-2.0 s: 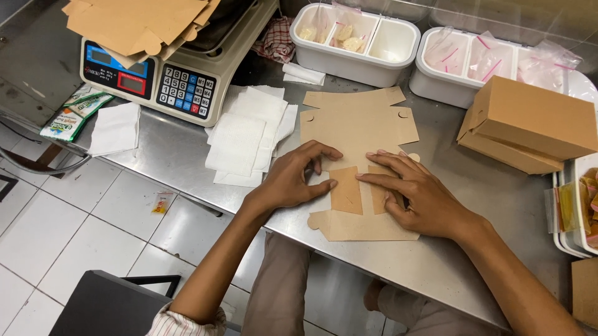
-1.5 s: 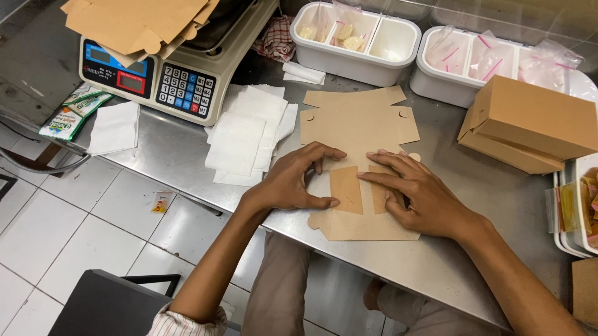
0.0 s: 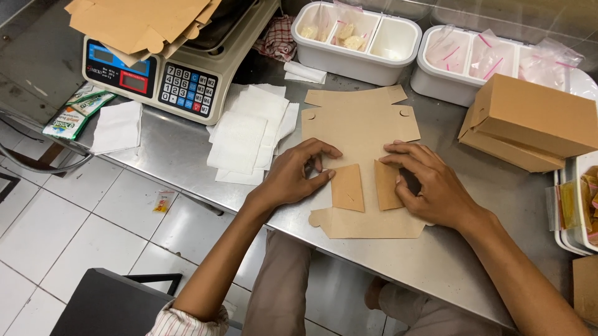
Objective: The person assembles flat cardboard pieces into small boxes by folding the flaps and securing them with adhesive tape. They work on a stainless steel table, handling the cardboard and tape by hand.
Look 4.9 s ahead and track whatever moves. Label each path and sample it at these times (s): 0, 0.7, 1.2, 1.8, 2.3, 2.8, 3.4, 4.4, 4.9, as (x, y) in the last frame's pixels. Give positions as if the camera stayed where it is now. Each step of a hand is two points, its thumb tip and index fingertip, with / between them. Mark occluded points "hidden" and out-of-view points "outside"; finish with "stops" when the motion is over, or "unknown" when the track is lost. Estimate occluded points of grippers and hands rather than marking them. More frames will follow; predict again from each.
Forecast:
flat brown cardboard box blank: (362, 159) (363, 160) (364, 159) (363, 159) (364, 159) (366, 161) (379, 169) (372, 177) (353, 188)
left hand: (330, 175)/(337, 157) (334, 203)/(344, 157) (333, 197)/(343, 157) (330, 181)/(338, 156) (338, 197)/(342, 159) (332, 183)/(343, 167) (343, 202)/(339, 187) (388, 186)/(372, 194) (349, 233)/(363, 228)
right hand: (402, 180)/(382, 162) (409, 172)/(395, 160) (406, 173)/(394, 161) (395, 189)/(390, 154) (397, 194)/(390, 153) (403, 174)/(391, 160) (422, 167)/(411, 156) (431, 170)/(422, 157) (413, 191)/(414, 157)

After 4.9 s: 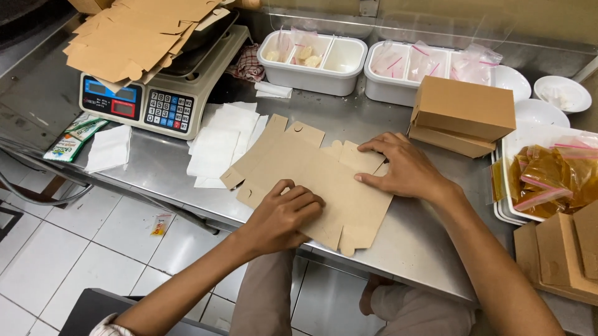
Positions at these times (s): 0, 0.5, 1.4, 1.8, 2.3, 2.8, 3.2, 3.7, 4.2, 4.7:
flat brown cardboard box blank: (308, 181) (310, 182) (305, 175) (298, 173) stops
left hand: (307, 221)/(317, 215) (328, 220)/(340, 178) (323, 214)/(362, 139) (329, 200)/(360, 139) (332, 187)/(356, 131) (327, 197)/(353, 130) stops
right hand: (362, 180)/(362, 152) (398, 174)/(408, 186) (380, 152)/(382, 160) (367, 157)/(362, 142) (360, 168)/(360, 139) (359, 177)/(358, 135) (344, 196)/(350, 135) (330, 216)/(344, 133) (343, 195)/(346, 135) (358, 168)/(353, 138)

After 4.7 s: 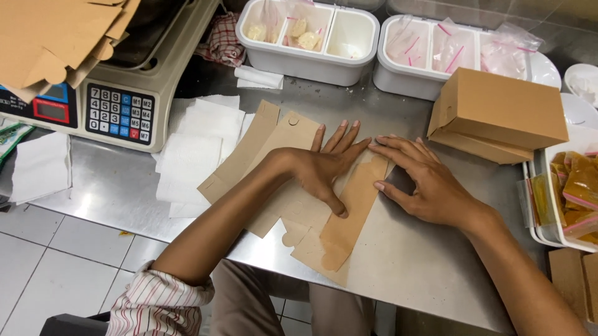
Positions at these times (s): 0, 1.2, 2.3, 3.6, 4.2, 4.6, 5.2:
right hand: (377, 186)/(369, 147) (366, 216)/(367, 145) (372, 196)/(387, 125) (351, 237)/(354, 150) (361, 223)/(366, 140) (378, 194)/(384, 129) (372, 201)/(374, 137)

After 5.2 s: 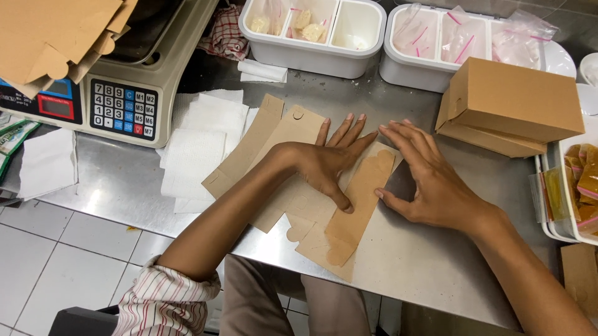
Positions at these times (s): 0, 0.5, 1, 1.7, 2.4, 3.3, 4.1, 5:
right hand: (378, 194)/(380, 129) (365, 215)/(364, 140) (349, 243)/(344, 160) (379, 192)/(375, 130) (383, 196)/(379, 130) (353, 243)/(355, 150) (382, 177)/(378, 134) (353, 244)/(352, 152)

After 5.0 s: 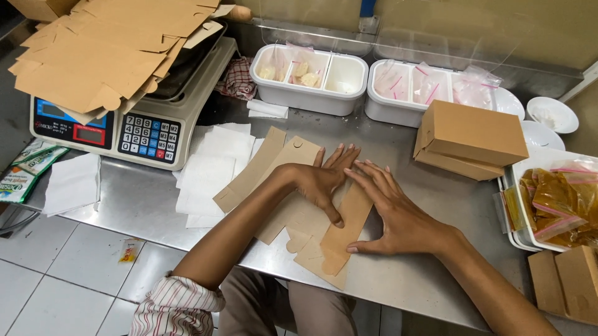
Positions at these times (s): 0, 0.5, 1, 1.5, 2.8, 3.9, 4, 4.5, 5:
flat brown cardboard box blank: (306, 203) (310, 199) (325, 173) (334, 129) (330, 171) (326, 174) stops
left hand: (344, 234)/(358, 153) (338, 175)/(362, 121) (230, 72)/(263, 40) (203, 95)/(232, 54) (358, 178)/(387, 165) (366, 193)/(380, 180) (366, 197)/(382, 169) (370, 199)/(371, 150) (366, 206)/(360, 145)
right hand: (348, 255)/(345, 174) (376, 226)/(352, 205) (409, 171)/(405, 164) (405, 162)/(407, 155) (389, 185)/(385, 181) (375, 213)/(373, 166) (373, 215)/(373, 159) (351, 233)/(361, 156) (388, 198)/(392, 192)

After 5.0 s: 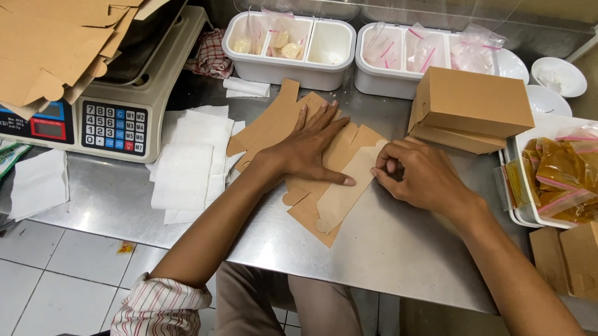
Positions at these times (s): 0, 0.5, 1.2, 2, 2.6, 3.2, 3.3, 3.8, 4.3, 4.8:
left hand: (355, 189)/(348, 122) (354, 190)/(349, 121) (354, 188)/(349, 121) (354, 189)/(349, 121) (354, 176)/(349, 121) unknown
right hand: (380, 179)/(383, 172) (383, 178)/(386, 172) (354, 211)/(357, 208) (386, 169)/(391, 165) (363, 198)/(366, 192) (345, 220)/(348, 218) (351, 205)/(355, 202) (380, 176)/(387, 171) (359, 200)/(362, 195) (345, 224)/(346, 219)

